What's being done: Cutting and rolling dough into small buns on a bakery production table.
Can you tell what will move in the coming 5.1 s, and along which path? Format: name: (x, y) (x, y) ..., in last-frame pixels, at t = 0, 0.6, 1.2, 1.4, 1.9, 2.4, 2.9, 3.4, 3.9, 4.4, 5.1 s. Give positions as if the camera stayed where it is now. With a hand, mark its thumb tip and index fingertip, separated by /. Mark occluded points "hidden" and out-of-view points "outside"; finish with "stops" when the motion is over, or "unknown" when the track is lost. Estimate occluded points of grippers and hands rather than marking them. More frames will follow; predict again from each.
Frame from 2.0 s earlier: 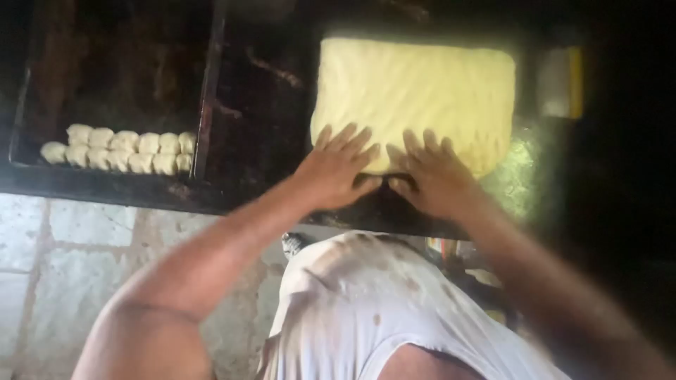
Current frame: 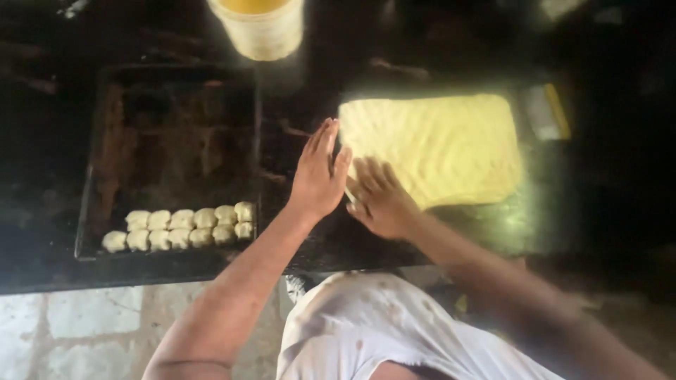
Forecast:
left hand: (349, 149)/(335, 120) (413, 118)/(403, 88) (463, 162)/(451, 128) (470, 181)/(458, 148) (490, 239)/(483, 191) (404, 232)/(401, 198) (374, 203)/(396, 194) (379, 229)/(387, 204) (357, 205)/(356, 176) (372, 209)/(371, 183) (388, 134)/(385, 101)
right hand: (353, 205)/(355, 172) (406, 134)/(407, 104) (475, 169)/(464, 132) (475, 153)/(474, 148) (493, 218)/(480, 194) (440, 219)/(437, 187) (409, 133)/(415, 105) (406, 197)/(399, 169) (386, 168)/(385, 176) (377, 135)/(371, 108) (413, 111)/(410, 99)

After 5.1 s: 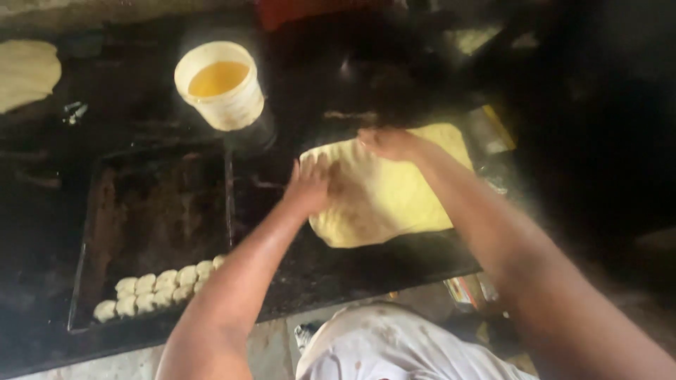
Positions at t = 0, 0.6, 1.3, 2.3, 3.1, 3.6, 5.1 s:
left hand: (339, 179)/(333, 150) (339, 167)/(327, 140) (336, 264)/(329, 230) (292, 286)/(278, 262) (233, 305)/(216, 286) (235, 276)/(223, 257) (306, 272)/(289, 255)
right hand: (364, 153)/(362, 141) (409, 152)/(408, 134) (411, 253)/(401, 224) (351, 177)/(352, 155) (274, 96)/(283, 93) (357, 164)/(363, 156) (432, 214)/(428, 218)

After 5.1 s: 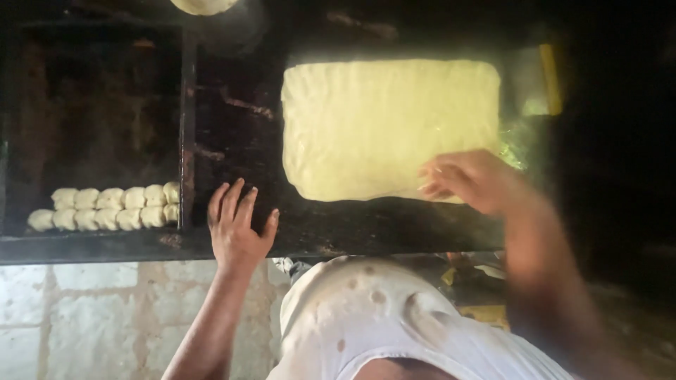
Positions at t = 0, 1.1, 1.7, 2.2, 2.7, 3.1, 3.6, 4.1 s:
metal dough scraper with yellow handle: (540, 80) (540, 80) (540, 80) (540, 80) (540, 80) (540, 80) (546, 67) (526, 106)
left hand: (271, 210)/(253, 190) (262, 208)/(246, 192) (258, 207)/(246, 193) (254, 206)/(243, 192) (256, 205)/(243, 194) (261, 204)/(249, 192) (266, 208)/(255, 197) (273, 206)/(260, 191)
right hand: (423, 170)/(418, 172) (434, 158)/(455, 111) (416, 137)/(416, 94) (377, 190)/(375, 146) (350, 217)/(347, 167) (304, 212)/(302, 165) (527, 62)/(544, 37) (515, 118)/(529, 110)

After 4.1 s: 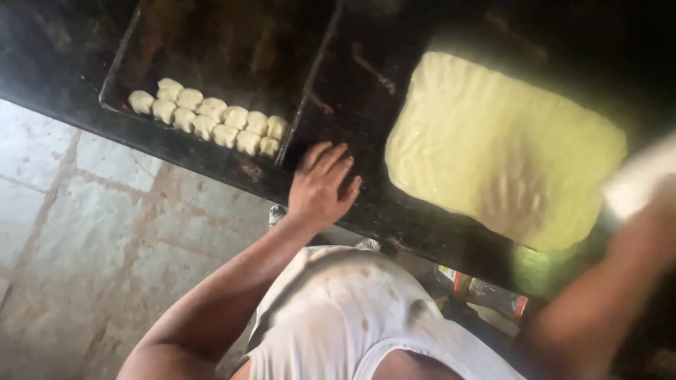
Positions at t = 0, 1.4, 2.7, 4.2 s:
metal dough scraper with yellow handle: (641, 179) (519, 123) (512, 128) (529, 104)
left hand: (357, 178)/(350, 159) (348, 143)/(350, 121) (346, 141)/(349, 120) (367, 152)/(374, 132)
right hand: (617, 186)/(634, 184) (538, 115)/(562, 95) (521, 120)/(554, 87) (538, 102)/(548, 74)

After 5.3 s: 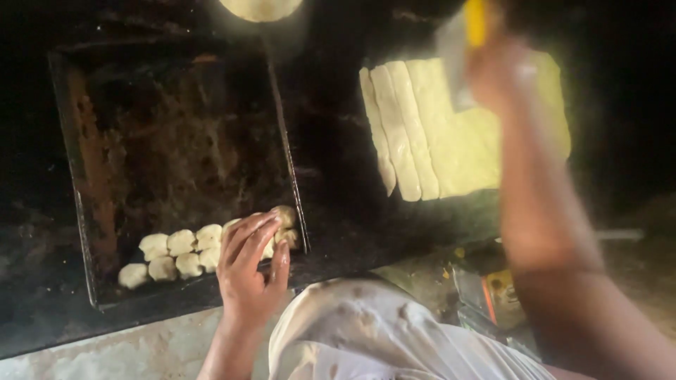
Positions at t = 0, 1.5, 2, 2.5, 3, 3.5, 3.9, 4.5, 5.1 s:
metal dough scraper with yellow handle: (463, 51) (448, 56) (429, 98) (439, 144) (483, 37) (441, 85) (457, 133) (468, 56) (495, 128)
left hand: (284, 239)/(281, 219) (330, 231)/(321, 208) (325, 213)/(316, 195) (318, 227)/(311, 209) (336, 213)/(327, 196) (325, 219)/(316, 202) (324, 215)/(317, 200) (324, 208)/(317, 195) (356, 212)/(349, 197)
right hand: (473, 53)/(495, 25) (441, 50)/(469, 22) (429, 98)/(445, 67) (447, 137)/(459, 102) (460, 48)/(479, 18) (447, 80)/(463, 53) (462, 130)/(472, 98) (473, 29)/(488, 0) (507, 128)/(515, 95)

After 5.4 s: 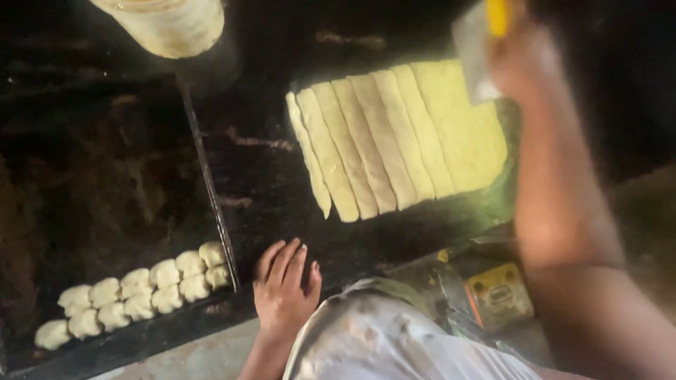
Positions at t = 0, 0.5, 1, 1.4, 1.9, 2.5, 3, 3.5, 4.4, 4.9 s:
metal dough scraper with yellow handle: (482, 47) (459, 104) (486, 121) (490, 46) (499, 147) (531, 64) (518, 58) (496, 132) (356, 145) (356, 145)
strip of pale dough: hidden hidden (426, 126) (426, 126) (426, 126) (426, 126) (426, 126) (426, 126) (426, 126) (402, 154)
left hand: (312, 263)/(304, 248) (308, 261)/(299, 247) (307, 262)/(298, 248) (304, 263)/(297, 248) (305, 263)/(298, 251) (305, 259)/(298, 246) (309, 251)/(302, 238) (308, 247)/(301, 235) (293, 238)/(286, 225) (401, 218)/(398, 187)
right hand: (482, 54)/(508, 26) (464, 104)/(475, 72) (483, 111)/(502, 78) (487, 73)/(509, 51) (468, 106)/(485, 90) (502, 72)/(522, 47) (488, 69)/(492, 50) (490, 123)/(511, 108) (415, 106)/(411, 97) (421, 155)/(425, 146)

